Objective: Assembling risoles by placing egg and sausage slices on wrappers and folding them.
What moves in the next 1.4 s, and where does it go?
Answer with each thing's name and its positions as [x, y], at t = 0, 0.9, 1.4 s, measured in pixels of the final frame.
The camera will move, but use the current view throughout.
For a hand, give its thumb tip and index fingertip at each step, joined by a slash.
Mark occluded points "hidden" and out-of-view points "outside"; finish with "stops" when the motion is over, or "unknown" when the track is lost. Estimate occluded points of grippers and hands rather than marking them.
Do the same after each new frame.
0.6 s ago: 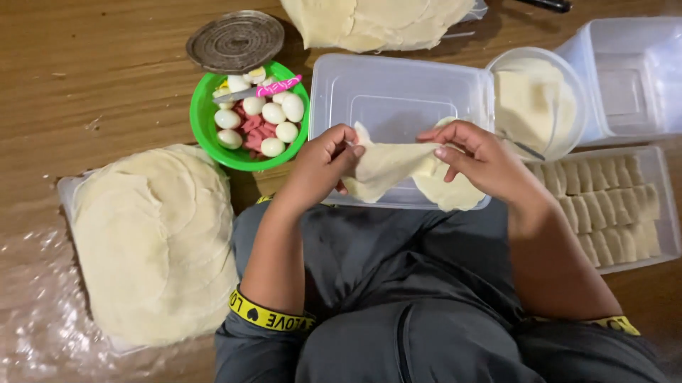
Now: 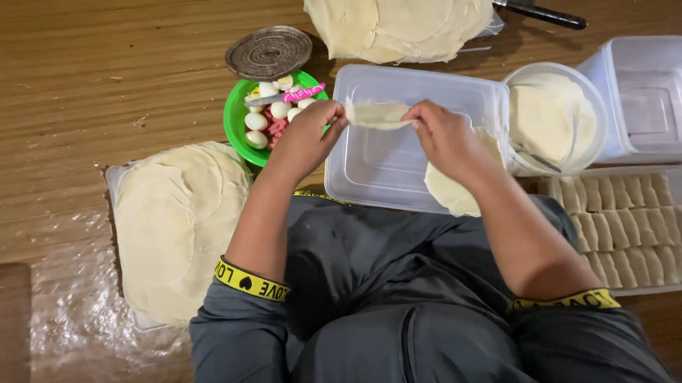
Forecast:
thin round pale risoles wrapper: [378, 115] [362, 172] [362, 172]
left hand: [346, 118]/[344, 119] [324, 80]/[325, 69] [312, 77]/[308, 67]
right hand: [413, 125]/[410, 119] [423, 110]/[421, 97] [348, 11]/outside

